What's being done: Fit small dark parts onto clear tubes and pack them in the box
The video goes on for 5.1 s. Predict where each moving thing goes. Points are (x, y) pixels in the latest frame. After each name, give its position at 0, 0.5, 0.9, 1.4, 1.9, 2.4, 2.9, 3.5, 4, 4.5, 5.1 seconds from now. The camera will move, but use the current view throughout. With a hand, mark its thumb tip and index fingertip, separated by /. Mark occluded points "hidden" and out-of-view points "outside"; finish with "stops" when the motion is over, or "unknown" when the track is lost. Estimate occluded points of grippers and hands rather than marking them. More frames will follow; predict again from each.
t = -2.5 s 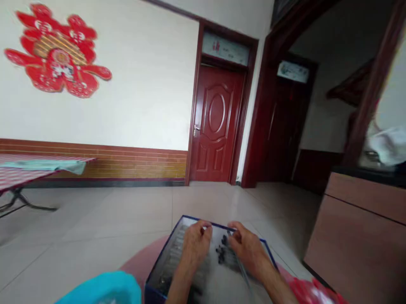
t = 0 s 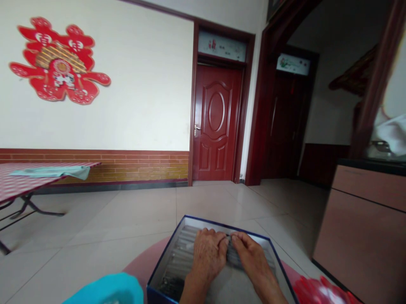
thin clear tube with dark tip: (230, 236) (230, 237) (230, 237) (230, 237) (233, 237) (231, 238) (237, 238) (234, 236) (238, 251) hidden hidden
left hand: (224, 239)/(226, 243) (225, 239)/(226, 244) (225, 240)/(226, 244) (224, 239)/(226, 244) (223, 239)/(226, 244) (225, 240)/(227, 244) (225, 237)/(226, 243) (219, 236)/(223, 239) (212, 229)/(215, 226) (216, 230)/(217, 230) (224, 239)/(227, 241)
right hand: (233, 236)/(230, 236) (233, 234)/(229, 232) (233, 234)/(230, 238) (233, 235)/(230, 240) (239, 234)/(236, 233) (232, 237)/(230, 238) (243, 230)/(245, 239) (237, 235)/(234, 230) (244, 252)/(240, 256) (223, 257)/(217, 264) (252, 246)/(244, 249)

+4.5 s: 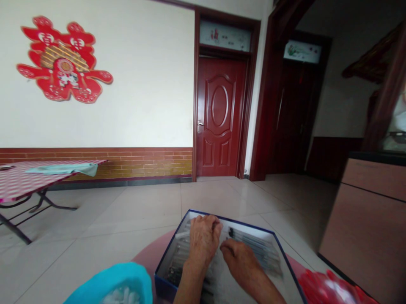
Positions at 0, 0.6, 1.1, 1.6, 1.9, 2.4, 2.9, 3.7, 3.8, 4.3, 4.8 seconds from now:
clear plastic tube: hidden hidden hidden (210, 217) (212, 230) (218, 222) (217, 223) (218, 218) (218, 219) (217, 219) (220, 221)
left hand: (218, 224)/(220, 224) (227, 233)/(230, 235) (228, 245)/(233, 241) (213, 213)/(214, 211) (204, 209)/(203, 210) (220, 218)/(223, 220) (222, 217)/(221, 225) (223, 217)/(226, 219) (224, 217)/(230, 226) (225, 218)/(225, 226) (223, 217)/(226, 223)
right hand: (226, 249)/(220, 257) (256, 239)/(247, 243) (303, 266)/(297, 272) (233, 241)/(226, 243) (223, 242)/(219, 254) (227, 232)/(227, 244) (224, 238)/(218, 243) (228, 230)/(224, 234) (224, 230)/(220, 243) (224, 235)/(220, 238) (228, 230)/(222, 239)

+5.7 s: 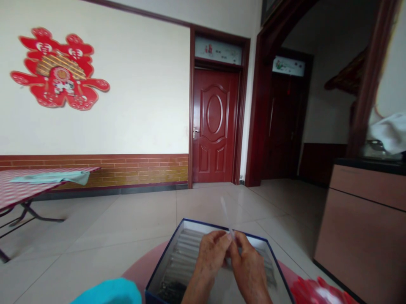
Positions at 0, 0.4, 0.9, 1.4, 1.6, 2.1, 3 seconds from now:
clear plastic tube: (228, 226) (228, 228) (245, 229) (238, 238) (235, 241) (229, 234) (230, 230)
left hand: (232, 234)/(232, 235) (228, 235)/(231, 242) (236, 242)/(240, 239) (237, 242)/(240, 261) (235, 239)/(235, 257) (225, 238)/(225, 259) (228, 240)/(231, 252)
right hand: (233, 238)/(230, 234) (225, 237)/(223, 228) (243, 230)/(239, 228) (238, 231)/(238, 231) (235, 228)/(235, 231) (227, 229)/(224, 230) (229, 227)/(225, 229)

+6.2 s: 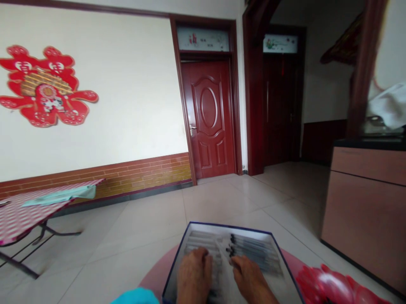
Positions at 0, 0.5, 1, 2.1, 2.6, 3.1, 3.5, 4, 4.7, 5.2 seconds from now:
left hand: (205, 256)/(207, 255) (229, 268)/(234, 260) (196, 253)/(204, 250) (226, 261)/(226, 255) (227, 267)/(226, 258) (227, 265)/(226, 255) (227, 264)/(225, 256) (227, 265)/(226, 257) (227, 268)/(226, 261) (226, 271)/(225, 265)
right hand: (238, 268)/(229, 267) (230, 263)/(222, 267) (239, 271)/(231, 264) (252, 267)/(244, 240) unknown

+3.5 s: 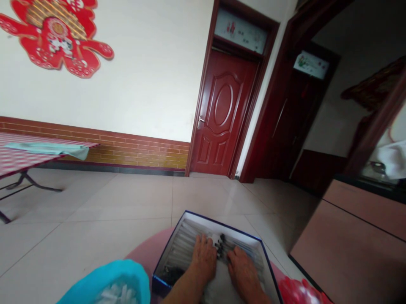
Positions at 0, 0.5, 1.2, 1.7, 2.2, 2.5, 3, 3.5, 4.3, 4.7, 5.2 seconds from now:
left hand: (216, 257)/(214, 250) (216, 259)/(214, 251) (215, 261)/(214, 254) (214, 263)/(213, 258) (215, 272)/(213, 263) (215, 279)/(213, 269) (215, 286)/(214, 275) (217, 302)/(215, 286) outside outside/(214, 301) outside/(214, 301)
right hand: (233, 262)/(228, 261) (235, 266)/(227, 258) (236, 264)/(228, 263) (236, 267)/(228, 264) (237, 273)/(227, 270) (239, 280)/(229, 276) (240, 288)/(229, 282) (243, 299)/(232, 297) outside outside/(229, 302) outside/(226, 303)

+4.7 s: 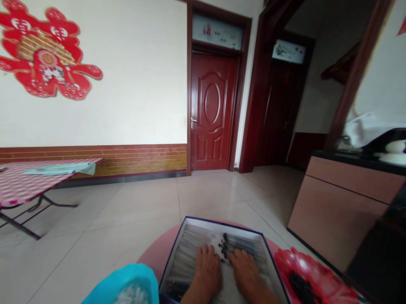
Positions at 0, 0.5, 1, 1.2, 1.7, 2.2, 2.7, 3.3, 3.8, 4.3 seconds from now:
clear plastic tube: hidden hidden hidden hidden hidden (220, 229) (217, 230) (200, 235) stops
left hand: (219, 268)/(218, 259) (219, 265)/(218, 258) (218, 270)/(216, 261) (217, 271)/(216, 261) (216, 268)/(216, 261) (219, 237)/(220, 227) (218, 234)/(222, 229) (218, 232)/(219, 233) (218, 232)/(218, 235) (217, 233)/(217, 237)
right hand: (241, 267)/(230, 259) (236, 262)/(227, 259) (235, 262)/(226, 260) (235, 263)/(226, 261) (236, 264)/(227, 261) (228, 233)/(228, 220) (224, 228)/(219, 227) (222, 227)/(223, 238) (222, 227)/(219, 230) (222, 228)/(221, 234)

